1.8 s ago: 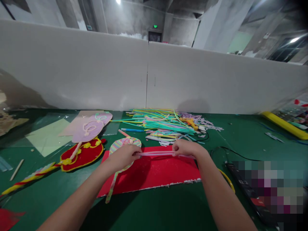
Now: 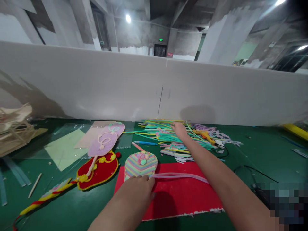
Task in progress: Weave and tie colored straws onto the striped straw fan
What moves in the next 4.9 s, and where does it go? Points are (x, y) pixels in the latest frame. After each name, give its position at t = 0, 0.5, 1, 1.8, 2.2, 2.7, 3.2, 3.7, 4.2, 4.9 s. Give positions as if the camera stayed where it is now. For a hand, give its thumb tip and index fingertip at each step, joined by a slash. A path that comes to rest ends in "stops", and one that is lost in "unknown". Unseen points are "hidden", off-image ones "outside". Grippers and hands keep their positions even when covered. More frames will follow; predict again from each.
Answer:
yellow straw: hidden hidden hidden hidden hidden (172, 122) (171, 114) (173, 135) (179, 171) (184, 175)
left hand: (153, 192)/(154, 189) (150, 193)/(153, 187) (152, 195)/(155, 188) (152, 196)/(156, 188) (152, 197)/(156, 189) (152, 199)/(156, 189) (154, 201)/(157, 191) (160, 210)/(163, 197) outside/(176, 223) outside/(177, 228)
right hand: (172, 126)/(172, 124) (167, 122)/(168, 120) (163, 129)/(162, 128) (163, 127)/(161, 127) (164, 127)/(163, 126) (165, 119)/(167, 120) (171, 107)/(172, 108) (174, 138)/(170, 136) (180, 173)/(176, 173) (189, 179)/(184, 177)

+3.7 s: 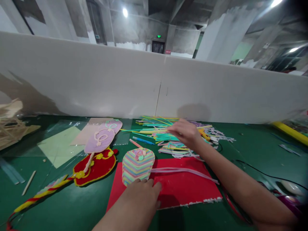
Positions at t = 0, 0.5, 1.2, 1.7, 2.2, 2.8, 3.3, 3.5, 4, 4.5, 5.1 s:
yellow straw: (170, 132) (175, 167) (180, 170) stops
light blue straw: hidden hidden hidden hidden hidden hidden hidden hidden (161, 119) (161, 113) (182, 163)
left hand: (157, 203)/(160, 191) (171, 229)/(172, 214) outside/(173, 219) outside/(174, 223) outside/(175, 224) outside/(175, 222) (173, 214)/(171, 206) (169, 215)/(169, 206) (171, 214)/(172, 208) (173, 219)/(172, 215) outside/(173, 224)
right hand: (171, 134)/(167, 132) (176, 168)/(173, 168) (185, 174)/(180, 172) (187, 172)/(180, 165) (180, 193)/(175, 170) (178, 137)/(175, 136) (165, 126)/(164, 125) (162, 127)/(161, 126) (159, 122)/(160, 122) (164, 116)/(163, 114) (185, 167)/(180, 161)

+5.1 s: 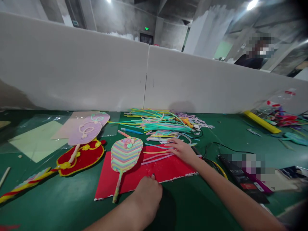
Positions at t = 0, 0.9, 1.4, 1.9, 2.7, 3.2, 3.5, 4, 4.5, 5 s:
light blue straw: (167, 148) (166, 153) (165, 153) stops
pale green straw: hidden hidden hidden hidden (155, 117) (151, 91) (167, 134) (171, 153) (177, 151) (175, 150)
left hand: (157, 204)/(158, 194) (159, 205)/(159, 193) (157, 200)/(157, 194) (159, 201)/(157, 196) (160, 192)/(159, 194) (159, 195)/(158, 195) (159, 202)/(158, 196) (161, 185)/(160, 179) (156, 167)/(158, 159) (151, 162)/(152, 153)
right hand: (170, 150)/(165, 146) (168, 156)/(165, 154) (168, 147)/(165, 147) (162, 122)/(160, 122) (155, 120)/(154, 120) (154, 93)/(154, 92) (170, 133)/(169, 134) (177, 152)/(174, 151) (181, 149)/(178, 149) (181, 149)/(177, 147)

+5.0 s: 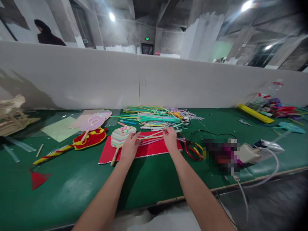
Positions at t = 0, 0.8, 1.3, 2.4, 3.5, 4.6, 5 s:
pastel striped fan: (122, 137) (122, 137) (122, 137) (122, 137) (122, 137) (122, 136) (131, 135)
pink and lilac straw pair: (156, 141) (156, 141) (156, 141) (156, 141) (147, 143) (168, 112) (168, 112)
yellow straw: (155, 138) (155, 138) (155, 138) (155, 138) (164, 135) (164, 111) (165, 111)
light blue straw: (152, 136) (152, 136) (152, 136) (152, 136) (162, 136) (166, 111) (167, 110)
pale green straw: (159, 132) (160, 132) (159, 134) (152, 123) (160, 167) (161, 110) (162, 109)
left hand: (140, 140)/(141, 135) (144, 145)/(146, 144) (149, 148)/(148, 150) (141, 124)/(142, 126) (139, 133)/(142, 137) (121, 148)/(119, 153) (129, 148)/(127, 153)
right hand: (165, 132)/(163, 131) (167, 131)/(165, 129) (167, 129)/(165, 127) (163, 129)/(162, 129) (152, 139)/(152, 143) (173, 117)/(172, 115) (173, 115)/(173, 114)

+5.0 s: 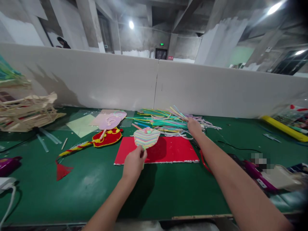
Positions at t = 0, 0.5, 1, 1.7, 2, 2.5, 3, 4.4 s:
pastel striped fan: (147, 138) (160, 152) stops
pale green straw: (178, 114) hidden hidden hidden (166, 119) (174, 145) (173, 147) (174, 158)
left hand: (145, 152)/(143, 156) (160, 172)/(161, 174) (154, 146)/(151, 150) (145, 139)/(144, 143) (144, 140)/(145, 143) (154, 144)/(153, 148) (149, 147)/(148, 151) (150, 142)/(147, 148)
right hand: (190, 122)/(189, 120) (175, 119)/(175, 118) (178, 122)/(180, 122) (175, 116)/(176, 116) (166, 121)/(164, 122) (165, 149)/(164, 150) (177, 148)/(173, 148) (172, 121)/(172, 122)

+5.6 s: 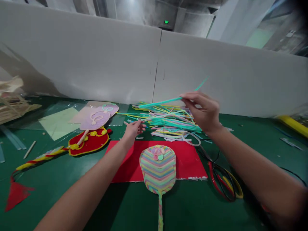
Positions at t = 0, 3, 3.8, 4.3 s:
teal straw: (180, 99) hidden (200, 159) (196, 163)
left hand: (143, 120)/(144, 124) (196, 214)/(196, 208) (156, 166)/(156, 160) (153, 166)/(152, 159)
right hand: (185, 103)/(181, 100) (193, 161)/(187, 159) (175, 162)/(171, 163) (176, 163)/(174, 159)

